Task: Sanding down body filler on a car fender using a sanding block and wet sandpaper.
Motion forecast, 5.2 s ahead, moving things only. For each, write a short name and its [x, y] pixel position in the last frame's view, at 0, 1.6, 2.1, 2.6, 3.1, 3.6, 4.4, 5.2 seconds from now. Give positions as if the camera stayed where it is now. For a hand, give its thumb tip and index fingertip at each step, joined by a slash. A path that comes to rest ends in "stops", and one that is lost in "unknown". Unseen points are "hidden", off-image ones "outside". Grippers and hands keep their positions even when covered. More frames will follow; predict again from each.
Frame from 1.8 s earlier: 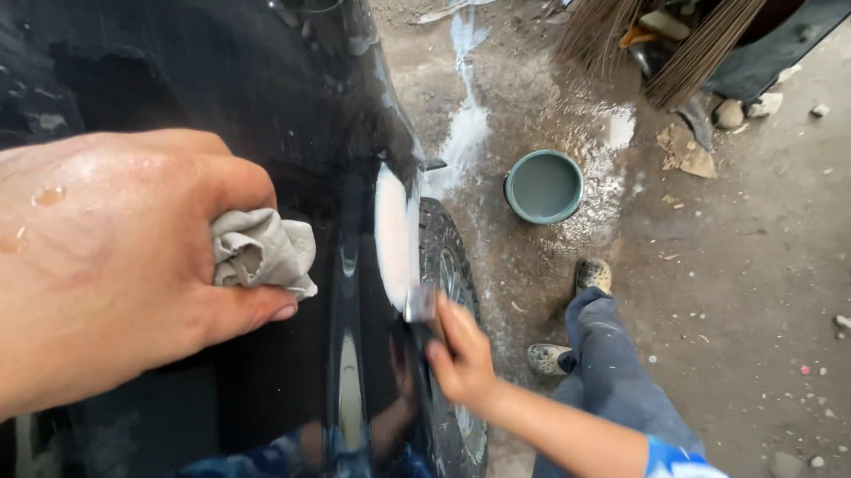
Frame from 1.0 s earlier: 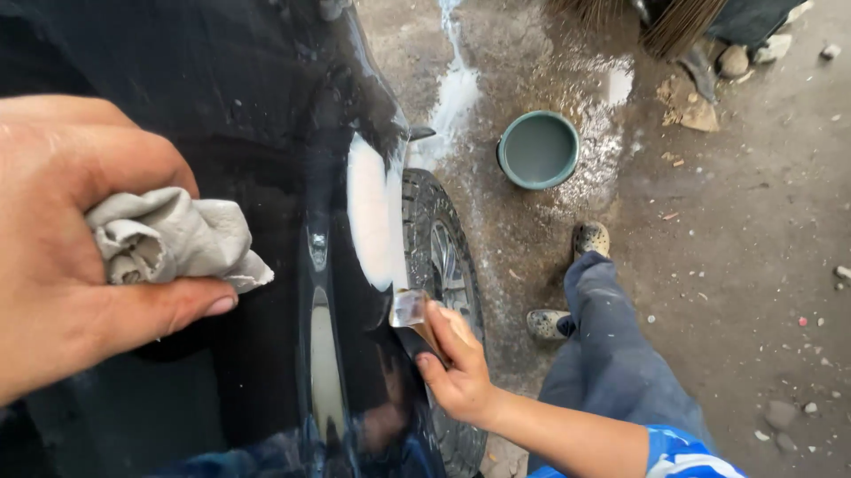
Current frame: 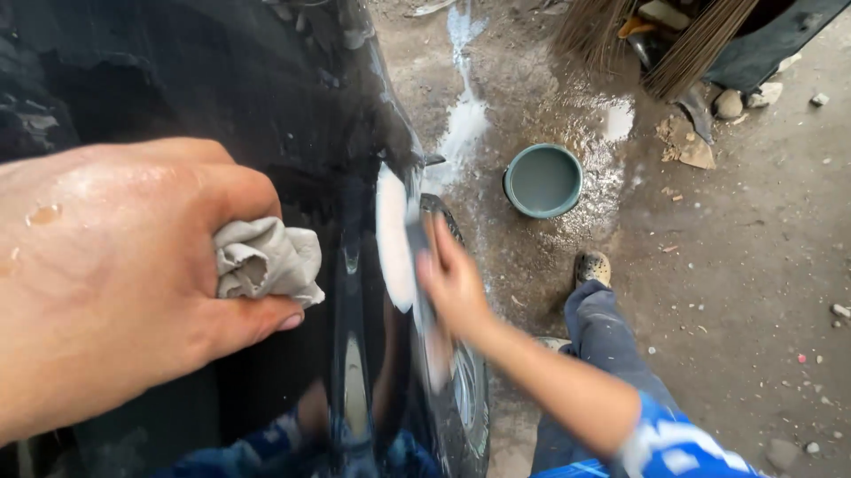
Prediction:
crumpled gray rag: [269, 260] hidden [302, 261] [306, 259] [315, 261] [343, 254] [292, 309] [337, 248]
wooden sanding block wrapped in sandpaper: [427, 285] [457, 320] [436, 340] [440, 303] [448, 247] [452, 226] [450, 333] [438, 332]
left hand: [291, 308]/[250, 255] [293, 287]/[303, 244] [301, 310]/[278, 220] [307, 307]/[279, 249] [318, 312]/[281, 257] [327, 307]/[315, 229] [285, 234]/[301, 225] [402, 309]/[398, 285]
right hand: [419, 251]/[433, 210] [444, 265]/[447, 245] [429, 319]/[446, 269] [436, 281]/[454, 235] [438, 229]/[455, 192] [435, 214]/[452, 171] [443, 330]/[461, 286] [431, 322]/[450, 267]

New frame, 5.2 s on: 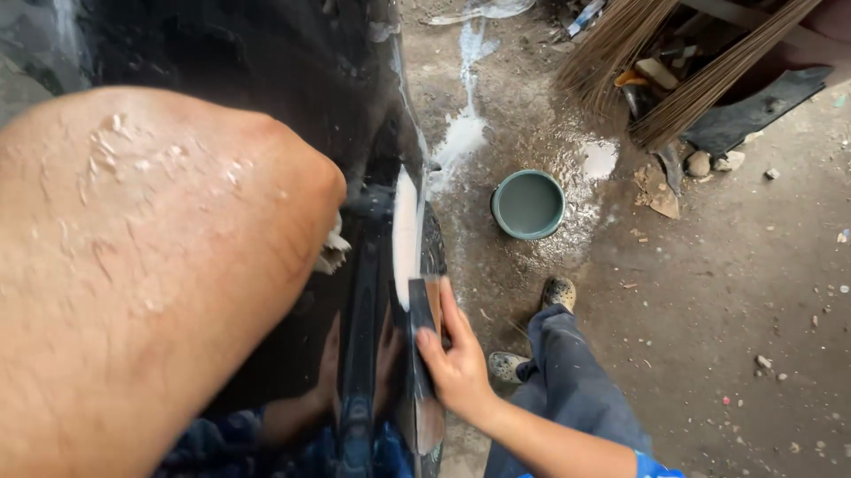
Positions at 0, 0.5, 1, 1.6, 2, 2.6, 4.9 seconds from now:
crumpled gray rag: [332, 248] [309, 269] [296, 280] [360, 255] [369, 229] [327, 235] hidden
wooden sanding block wrapped in sandpaper: [425, 345] [428, 343] [430, 277] [455, 248] [464, 238] [414, 310] outside
left hand: [388, 319]/[387, 295] [396, 335]/[393, 309] [425, 263]/[422, 239] [306, 277]/[321, 254] [303, 254]/[312, 227] [268, 241]/[282, 224] unknown
right hand: [421, 334]/[444, 283] [424, 332]/[447, 281] [427, 284]/[447, 245] [450, 231]/[466, 201] [451, 237]/[471, 202] [411, 308]/[435, 263] outside

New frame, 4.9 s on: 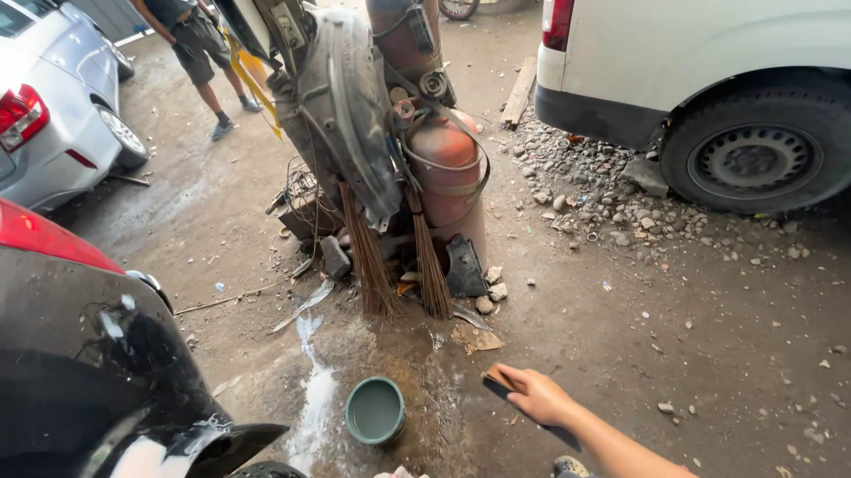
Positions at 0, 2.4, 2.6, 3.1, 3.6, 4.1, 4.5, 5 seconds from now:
crumpled gray rag: hidden hidden outside outside [341, 428] [360, 416] [375, 407] [355, 402]
wooden sanding block wrapped in sandpaper: [529, 405] outside [452, 414] [419, 388] [386, 416] [382, 422] [365, 412] [348, 415]
right hand: [510, 397]/[500, 362] [464, 455]/[457, 439] [433, 396]/[426, 385] [405, 374]/[399, 371] [373, 404]/[369, 404] [364, 414]/[361, 417] [365, 412]/[362, 407] [364, 415]/[346, 407]

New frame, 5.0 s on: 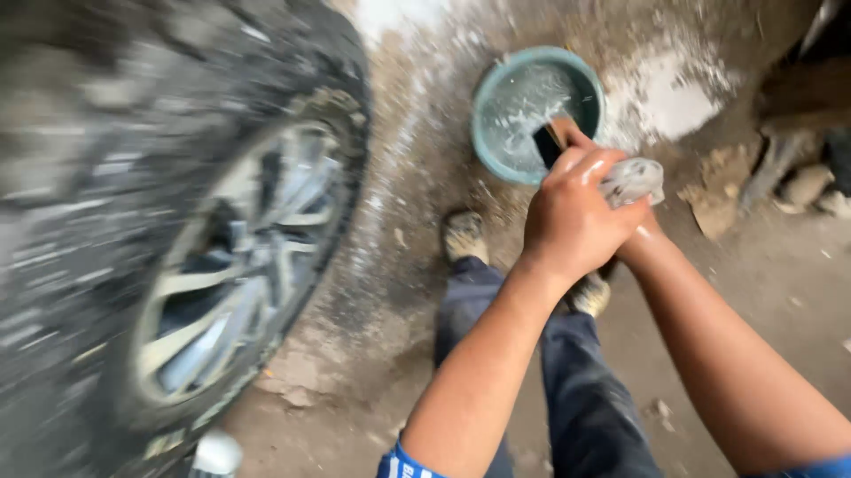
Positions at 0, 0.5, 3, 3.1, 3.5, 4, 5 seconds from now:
crumpled gray rag: [633, 182] outside hidden [360, 393] outside hidden hidden
wooden sanding block wrapped in sandpaper: [556, 143] [748, 334] hidden [659, 447] [471, 402] [407, 71] hidden
left hand: [643, 201]/[621, 162] outside unknown
right hand: [566, 181]/[572, 132] [743, 330]/[762, 304] unknown

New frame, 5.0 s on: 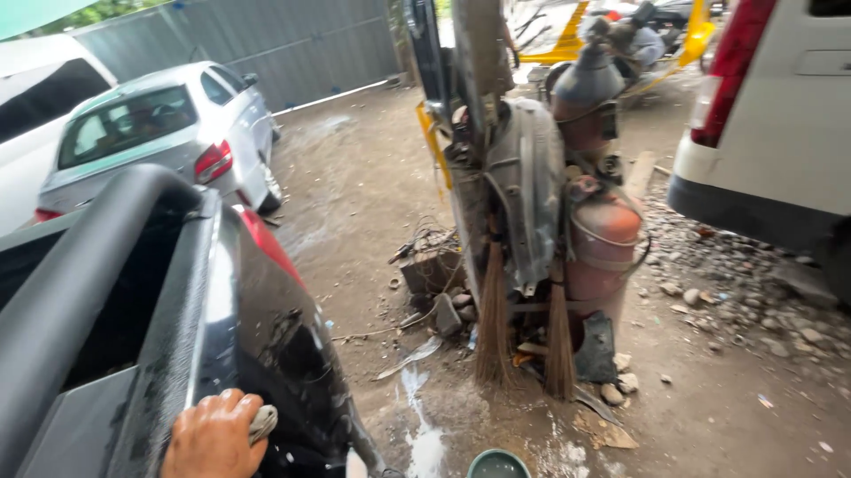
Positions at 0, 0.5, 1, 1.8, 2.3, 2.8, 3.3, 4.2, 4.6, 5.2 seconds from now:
crumpled gray rag: [262, 422] [275, 417] [269, 444] [283, 430] [291, 423] [291, 428] [288, 429] [283, 429] [290, 424] [277, 433]
left hand: [262, 438]/[259, 402] [273, 431]/[269, 401] [268, 466]/[261, 433] [276, 437]/[266, 428] [293, 432]/[279, 421] [292, 434]/[279, 424] [292, 439]/[278, 425] [284, 441]/[271, 428] [287, 436]/[273, 424] [266, 448]/[261, 431]

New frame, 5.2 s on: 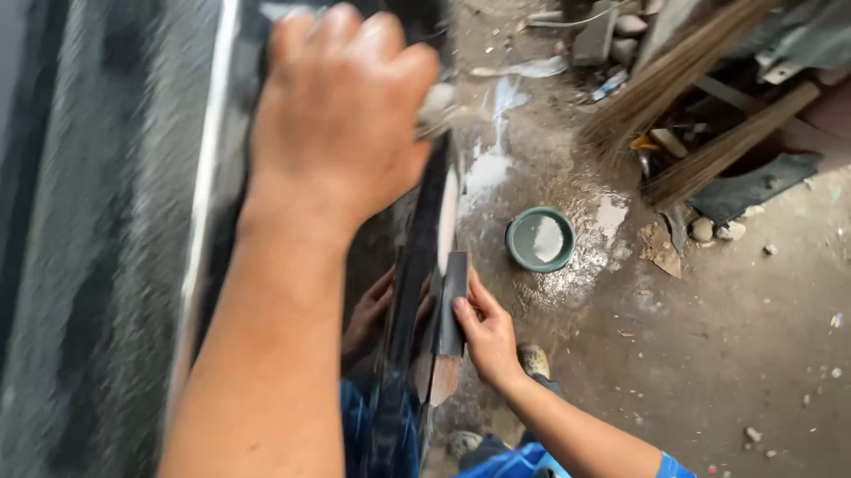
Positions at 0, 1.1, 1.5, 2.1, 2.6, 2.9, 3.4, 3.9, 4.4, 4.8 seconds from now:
crumpled gray rag: [437, 110] [438, 130] [446, 130] [432, 113] [434, 107] [444, 120] [441, 116] [423, 115] [435, 107] [442, 110]
wooden sanding block wrapped in sandpaper: [451, 323] [471, 238] [472, 248] [461, 266] [455, 311] [468, 236] [466, 262] [457, 305] [462, 310] [458, 320]
left hand: [411, 124]/[415, 91] [392, 127]/[410, 109] [418, 140]/[419, 106] [417, 128]/[411, 102] [431, 119]/[416, 96] [441, 125]/[435, 107] [441, 122]/[429, 93] [420, 125]/[413, 102] [435, 119]/[423, 100] [444, 122]/[428, 100]
right hand: [460, 282]/[470, 250] [470, 231]/[472, 209] [474, 240]/[479, 211] [467, 259]/[475, 228] [463, 293]/[472, 262] [470, 231]/[480, 205] [469, 262]/[477, 234] [471, 282]/[480, 253] [470, 296]/[480, 265] [468, 298]/[480, 266]

